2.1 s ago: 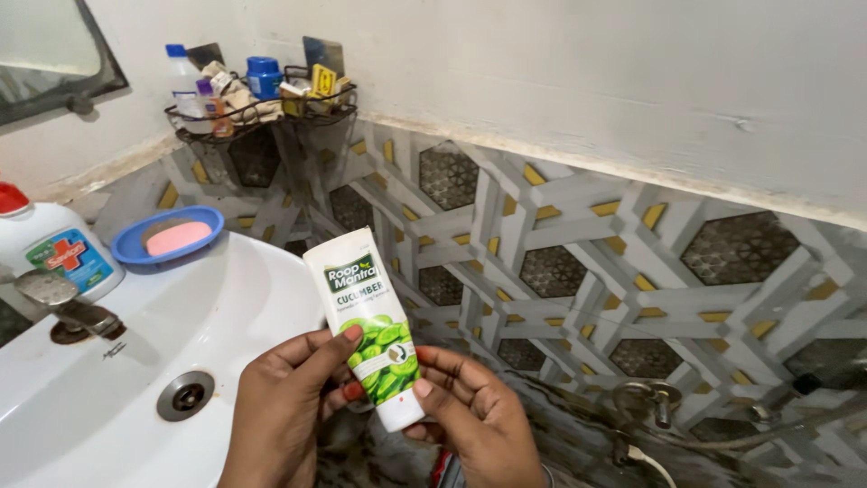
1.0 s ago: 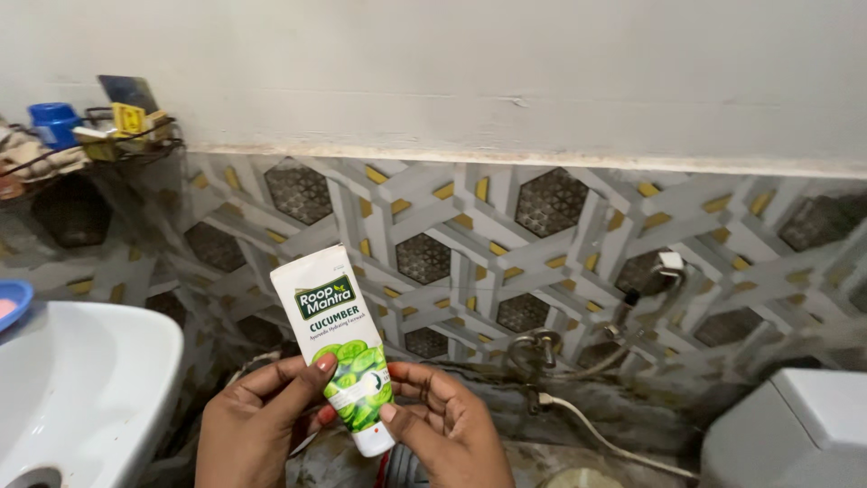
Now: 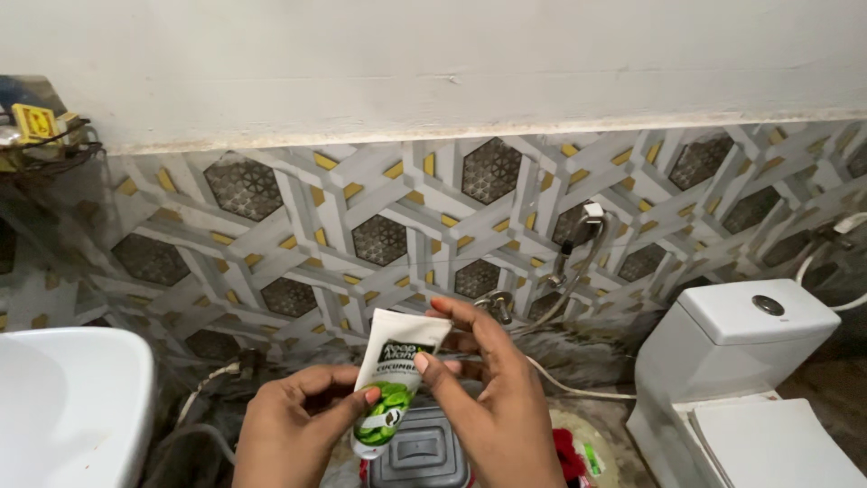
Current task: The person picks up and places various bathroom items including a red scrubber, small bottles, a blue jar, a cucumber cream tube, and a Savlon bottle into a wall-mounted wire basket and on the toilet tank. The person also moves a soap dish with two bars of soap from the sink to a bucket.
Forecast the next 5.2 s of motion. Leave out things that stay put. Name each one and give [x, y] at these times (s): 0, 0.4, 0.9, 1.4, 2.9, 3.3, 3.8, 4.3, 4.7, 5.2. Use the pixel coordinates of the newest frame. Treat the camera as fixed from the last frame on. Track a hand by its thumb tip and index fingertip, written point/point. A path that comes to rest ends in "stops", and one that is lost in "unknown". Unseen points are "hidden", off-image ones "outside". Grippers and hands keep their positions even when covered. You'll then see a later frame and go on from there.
white and green cucumber cream tube: [393, 380] [471, 377] [598, 372] [653, 356] [787, 270] [790, 271] [747, 284] [723, 293] [717, 297] [716, 300]
left hand: [373, 390]/[369, 386] [449, 387]/[444, 382] [571, 377]/[561, 367] [623, 349]/[613, 337] [771, 253]/[759, 245] [775, 261]/[758, 253] [750, 290]/[732, 285] [706, 304]/[693, 301] [702, 301]/[690, 297] [699, 303]/[685, 300]
right hand: [423, 360]/[434, 300] [516, 348]/[506, 322] [656, 335]/[640, 316] [708, 325]/[694, 311] [823, 241]/[810, 234] [815, 247]/[808, 241] [762, 269]/[756, 266] [736, 280]/[730, 277] [729, 284]/[723, 281] [730, 285]/[723, 282]

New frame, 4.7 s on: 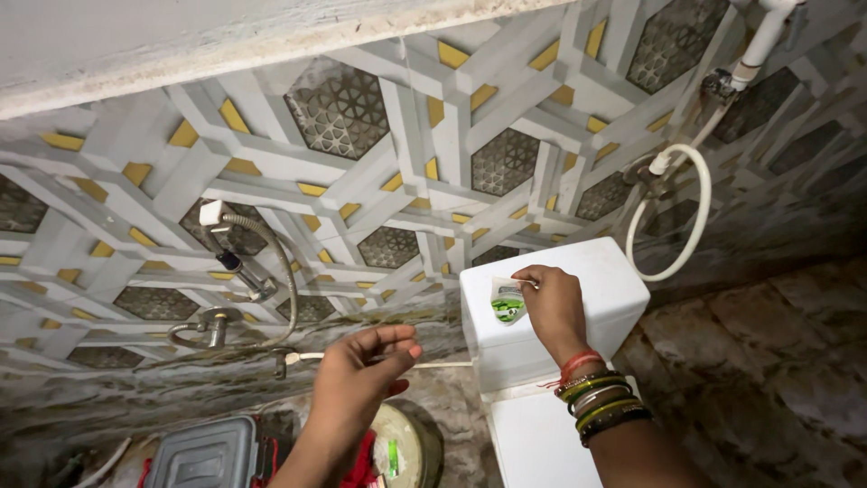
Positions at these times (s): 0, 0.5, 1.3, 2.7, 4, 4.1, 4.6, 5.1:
left hand: [410, 351]/[413, 335] [402, 358]/[402, 341] [400, 356]/[405, 335] outside/[43, 434] unknown
right hand: [521, 282]/[517, 276] [523, 284]/[517, 278] [519, 300]/[523, 281] outside/[46, 447] unknown

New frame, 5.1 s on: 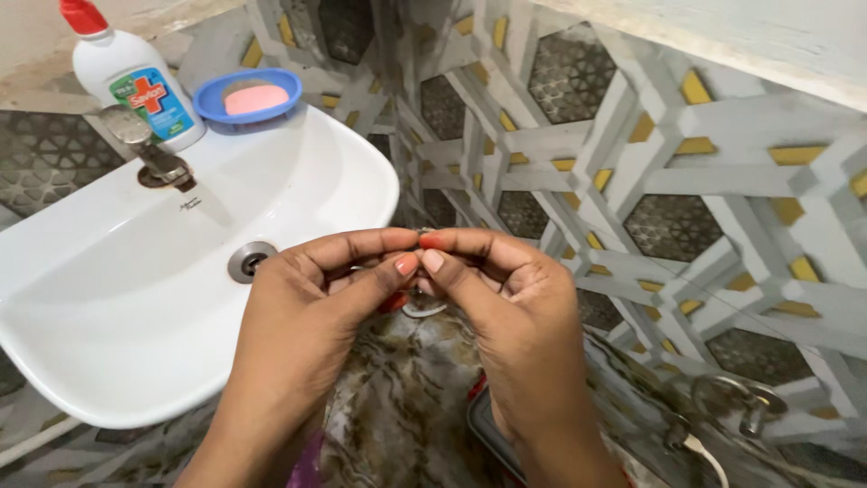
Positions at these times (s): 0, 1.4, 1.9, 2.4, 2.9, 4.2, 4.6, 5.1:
left hand: [403, 263]/[414, 242] [197, 233]/[219, 223] [185, 243]/[188, 225] [89, 213]/[48, 189] [107, 181]/[23, 153] [113, 160]/[71, 126] [90, 110]/[25, 87] [140, 109]/[61, 67]
right hand: [439, 255]/[426, 239] [215, 237]/[223, 236] [205, 239]/[210, 235] [199, 236]/[210, 236] [203, 233]/[213, 235] [206, 241]/[214, 244] stops

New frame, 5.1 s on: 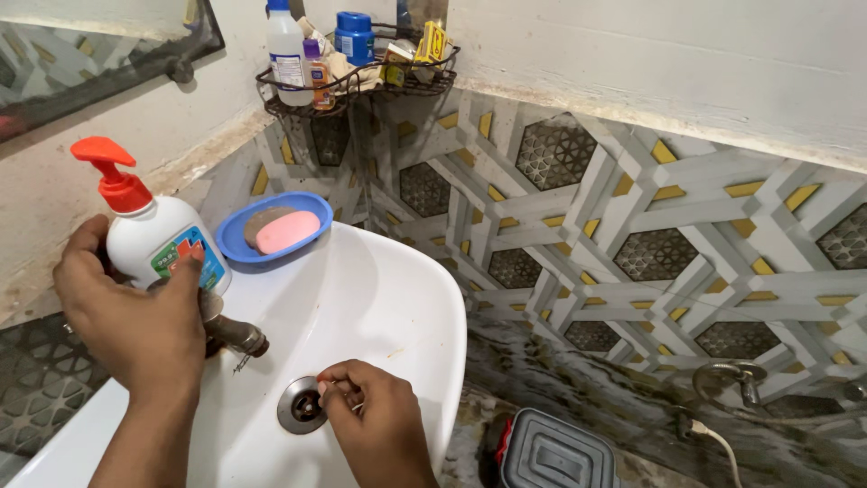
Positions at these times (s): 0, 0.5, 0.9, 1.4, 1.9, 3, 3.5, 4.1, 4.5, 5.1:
white Savlon bottle with red pump: [168, 248] [176, 251] [175, 254] [169, 255] [134, 231] [250, 284] [294, 305] [329, 316] [368, 321] [540, 364]
left hand: [199, 256]/[106, 232] [195, 260]/[129, 233] [193, 261]/[127, 240] [181, 259]/[121, 239] [151, 236]/[69, 209] [244, 294]/[209, 241] [291, 306]/[265, 254] [325, 330]/[307, 272] [366, 335]/[351, 270] [557, 378]/[538, 300]
right hand: [325, 385]/[321, 385] [327, 390]/[324, 392] [325, 394]/[325, 397] [327, 398]/[324, 395] [328, 398]/[326, 397] [337, 371]/[342, 354] [332, 380]/[371, 325] [334, 386]/[389, 320] [370, 392]/[419, 330] [528, 431]/[570, 364]

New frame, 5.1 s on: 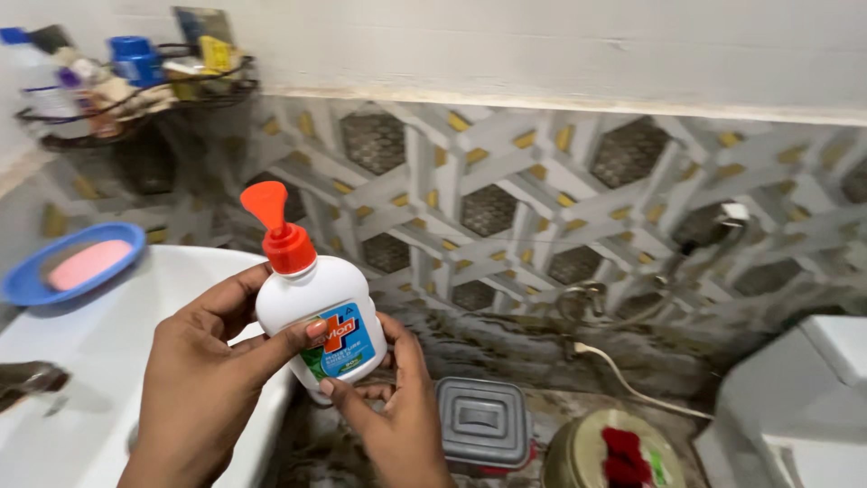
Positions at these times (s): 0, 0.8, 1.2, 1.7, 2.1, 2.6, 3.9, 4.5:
white Savlon bottle with red pump: [321, 323] outside hidden hidden hidden outside outside outside
left hand: [317, 328]/[301, 269] [733, 392]/[709, 309] outside outside outside outside outside outside
right hand: [328, 383]/[368, 318] [678, 436]/[735, 378] [845, 445]/outside outside outside outside outside outside

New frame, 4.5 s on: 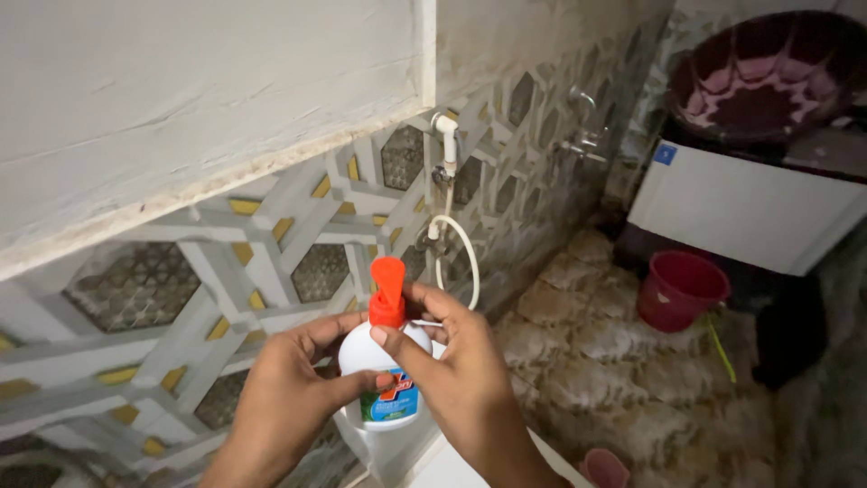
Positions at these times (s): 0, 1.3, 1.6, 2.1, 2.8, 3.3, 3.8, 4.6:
white Savlon bottle with red pump: [385, 374] [375, 240] [374, 256] [375, 259] [376, 270] [382, 262] stops
left hand: [382, 379]/[386, 326] [350, 333]/[343, 319] [347, 338]/[342, 321] [339, 347]/[332, 329] [331, 357]/[324, 340] [325, 361]/[318, 344] [337, 340]/[327, 323] [317, 339]/[312, 316]
right hand: [376, 333]/[372, 304] [386, 308]/[391, 291] [387, 314]/[392, 298] [385, 318]/[390, 306] [389, 322]/[394, 310] [396, 317]/[404, 296] [412, 288]/[411, 271] [336, 296]/[330, 291]

